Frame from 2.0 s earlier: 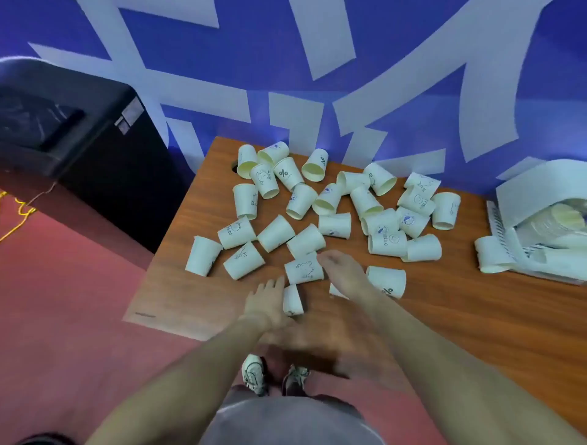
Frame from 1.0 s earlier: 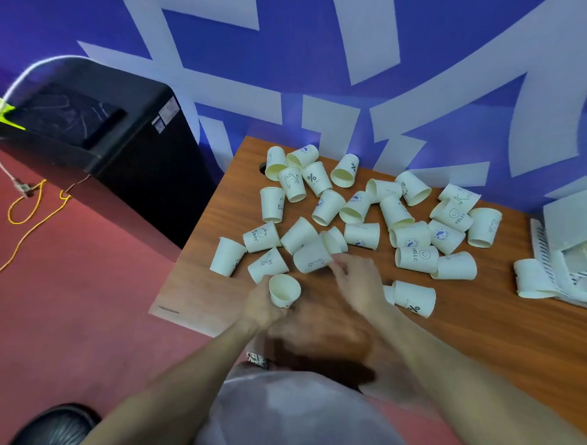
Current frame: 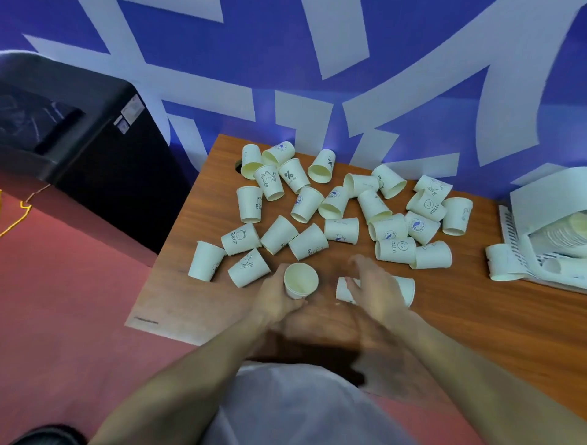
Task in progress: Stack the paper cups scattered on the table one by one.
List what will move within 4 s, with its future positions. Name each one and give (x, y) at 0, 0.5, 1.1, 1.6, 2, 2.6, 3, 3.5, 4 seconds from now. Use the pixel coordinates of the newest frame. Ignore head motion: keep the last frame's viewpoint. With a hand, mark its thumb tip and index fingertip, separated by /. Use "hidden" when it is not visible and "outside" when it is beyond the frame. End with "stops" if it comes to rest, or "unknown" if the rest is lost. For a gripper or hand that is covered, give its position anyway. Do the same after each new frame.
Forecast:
white paper cup (stack base): (299, 285) (303, 298) (304, 300) (304, 297) (308, 297) (304, 298) (300, 290) (294, 290) (293, 291)
white paper cup with cartoon: (301, 279) (303, 294) hidden hidden hidden hidden hidden hidden hidden
white paper cup: (347, 289) (355, 290) (310, 286) (305, 293) (317, 294) (316, 294) (307, 285) hidden hidden
white paper cup with percent sign: (403, 290) (403, 290) (403, 290) (403, 290) (391, 286) (387, 282) (348, 268) (298, 282) (293, 285)
left hand: (309, 304)/(297, 272) (315, 312)/(303, 284) (322, 307)/(306, 284) (319, 310)/(305, 284) (322, 314)/(308, 284) (315, 315)/(300, 286) (309, 306)/(296, 278) (302, 305)/(298, 280) (294, 297)/(296, 277)
right hand: (349, 276)/(351, 265) (364, 292)/(369, 293) (320, 315)/(324, 311) (321, 322)/(310, 297) (388, 290)/(389, 254) (400, 300)/(387, 265) (351, 286)/(347, 252) (289, 303)/(297, 267) (286, 304)/(285, 262)

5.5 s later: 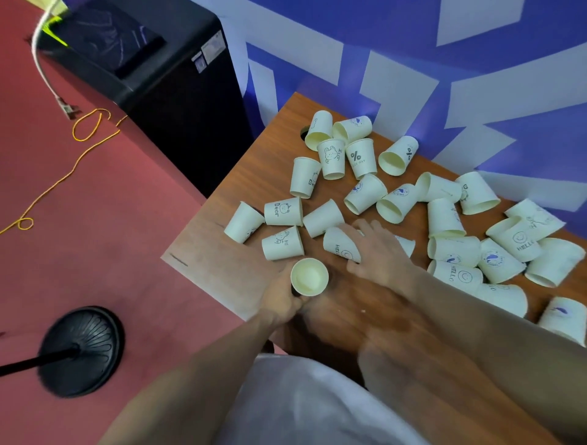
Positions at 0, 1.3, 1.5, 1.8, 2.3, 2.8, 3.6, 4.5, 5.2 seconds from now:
white paper cup (stack base): (308, 280) (299, 279) (299, 280) (308, 279) (307, 280) (305, 280) (297, 280) (262, 277) (288, 267)
white paper cup with lettering: (342, 244) (300, 275) (300, 276) (310, 277) (309, 277) hidden hidden hidden hidden
white paper cup with small print: (404, 246) hidden hidden (341, 292) (353, 278) (325, 272) (300, 276) (264, 276) hidden
white paper cup with cat drawing: (283, 244) (283, 244) (283, 244) (283, 244) (283, 244) (283, 244) (283, 244) (273, 247) (294, 249)
left hand: (315, 294)/(306, 263) (308, 290)/(308, 262) (308, 289)/(310, 267) (314, 292)/(307, 264) (315, 294)/(305, 264) (308, 293)/(305, 265) (301, 289)/(306, 276) (274, 288)/(261, 259) (301, 277)/(291, 259)
right hand: (347, 262)/(343, 224) (287, 283)/(291, 242) (288, 287)/(292, 240) (331, 298)/(346, 251) (348, 307)/(366, 271) (324, 295)/(321, 254) (283, 281)/(289, 250) (288, 253)/(276, 233) (291, 265)/(295, 229)

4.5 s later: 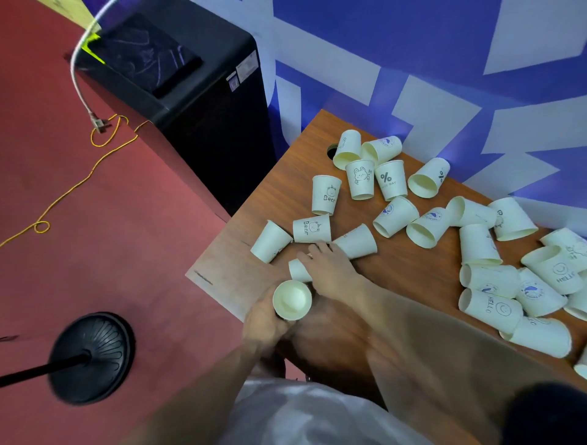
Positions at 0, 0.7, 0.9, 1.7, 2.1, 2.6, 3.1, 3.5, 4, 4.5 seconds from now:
white paper cup (stack base): (292, 302) (317, 292) (329, 293) (324, 291) (312, 282) (294, 284) (325, 286) (322, 286) (323, 287) (327, 285)
white paper cup with cat drawing: (301, 269) (330, 277) (334, 291) (326, 288) (313, 279) (296, 282) hidden hidden hidden hidden
white paper cup with Beer drawing: (312, 229) (312, 229) (312, 229) (312, 229) (312, 229) (309, 237) (330, 257) (328, 281) stops
left hand: (304, 314)/(291, 282) (332, 303)/(320, 283) (340, 311)/(332, 282) (329, 300)/(328, 270) (318, 294)/(308, 269) (303, 295)/(291, 269) (335, 295)/(323, 277) (334, 303)/(328, 278) (333, 298)/(327, 275) (333, 298)/(324, 269)
right hand: (317, 276)/(304, 255) (330, 295)/(333, 257) (336, 307)/(336, 271) (311, 300)/(312, 256) (322, 243)/(320, 217) (319, 250)/(311, 224) (331, 276)/(331, 238) (324, 302)/(318, 264) (319, 302)/(313, 253) (375, 251)/(353, 214)

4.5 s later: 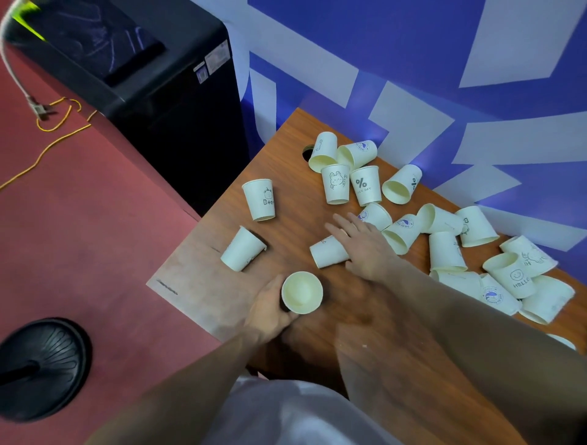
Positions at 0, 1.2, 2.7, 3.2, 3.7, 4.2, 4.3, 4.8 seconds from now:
white paper cup (stack base): (301, 295) (297, 291) (249, 297) (282, 284) (297, 285) (297, 285) (297, 285) (287, 261)
white paper cup: (329, 251) (308, 290) (248, 295) (282, 281) hidden hidden hidden hidden
white paper cup: (243, 249) (243, 249) (239, 255) (298, 239) (307, 288) (299, 282) (299, 281) (288, 258)
left hand: (307, 308)/(297, 277) (311, 307)/(304, 278) (259, 306)/(248, 276) (285, 301)/(277, 273) (306, 304)/(299, 277) (299, 301)/(295, 272) (299, 300)/(294, 271) (295, 274)/(280, 252)
right hand: (350, 258)/(328, 221) (311, 310)/(296, 263) (255, 246)/(234, 236) (306, 260)/(300, 222) (309, 308)/(296, 263) (296, 306)/(283, 253) (295, 302)/(283, 251) (304, 200)/(308, 178)

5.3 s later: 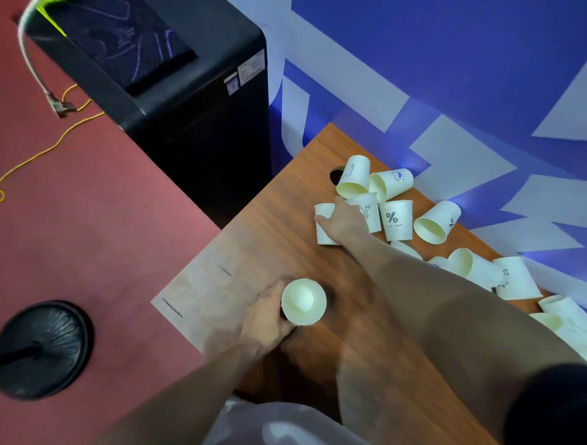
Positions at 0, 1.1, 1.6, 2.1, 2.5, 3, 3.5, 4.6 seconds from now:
white paper cup (stack base): (303, 304) (306, 327) (308, 327) (313, 327) (313, 331) (312, 330) (311, 330) (319, 323)
white paper cup with Beer drawing: (327, 224) (325, 375) (313, 358) (321, 344) (325, 341) (322, 341) hidden hidden
white paper cup with blue logo: (405, 250) (405, 250) (405, 250) (405, 250) (389, 262) (384, 268) (342, 315) (322, 318)
left hand: (308, 316)/(300, 283) (308, 345)/(305, 319) (309, 343)/(310, 318) (315, 346)/(312, 310) (317, 347)/(319, 307) (318, 348)/(313, 311) (324, 352)/(317, 315) (326, 342)/(319, 312)
right hand: (316, 216)/(333, 208) (314, 362)/(312, 304) (294, 348)/(303, 297) (365, 269)/(378, 242) (385, 248)/(410, 250) (375, 263)/(401, 246) (332, 351)/(342, 288) (318, 326)/(334, 279)

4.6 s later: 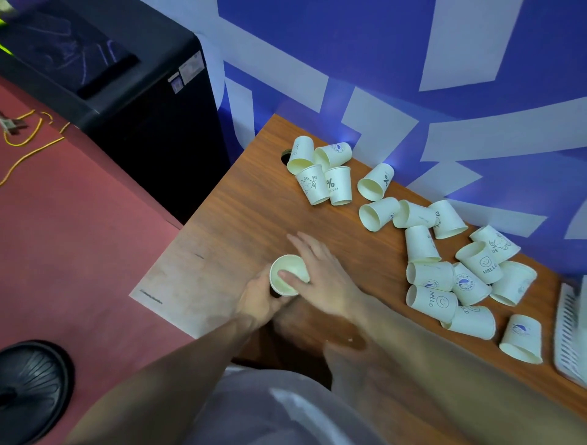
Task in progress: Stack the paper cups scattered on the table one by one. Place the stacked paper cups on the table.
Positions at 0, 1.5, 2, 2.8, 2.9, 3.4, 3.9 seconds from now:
white paper cup (stack base): (287, 279) (284, 283) (281, 293) (283, 296) (291, 297) (406, 318) (580, 388)
white paper cup with blue logo: (379, 214) (304, 264) (283, 291) (285, 292) (292, 293) (409, 314) (586, 385)
left hand: (295, 293)/(286, 270) (300, 297)/(287, 271) (287, 307)/(284, 284) (289, 308)/(286, 285) (297, 313)/(293, 292) (330, 329)/(333, 300) (438, 334)/(444, 305)
right hand: (281, 271)/(290, 234) (298, 284)/(290, 235) (281, 313)/(274, 268) (280, 312)/(273, 264) (291, 313)/(281, 267) (374, 326)/(383, 280) (517, 374)/(554, 338)

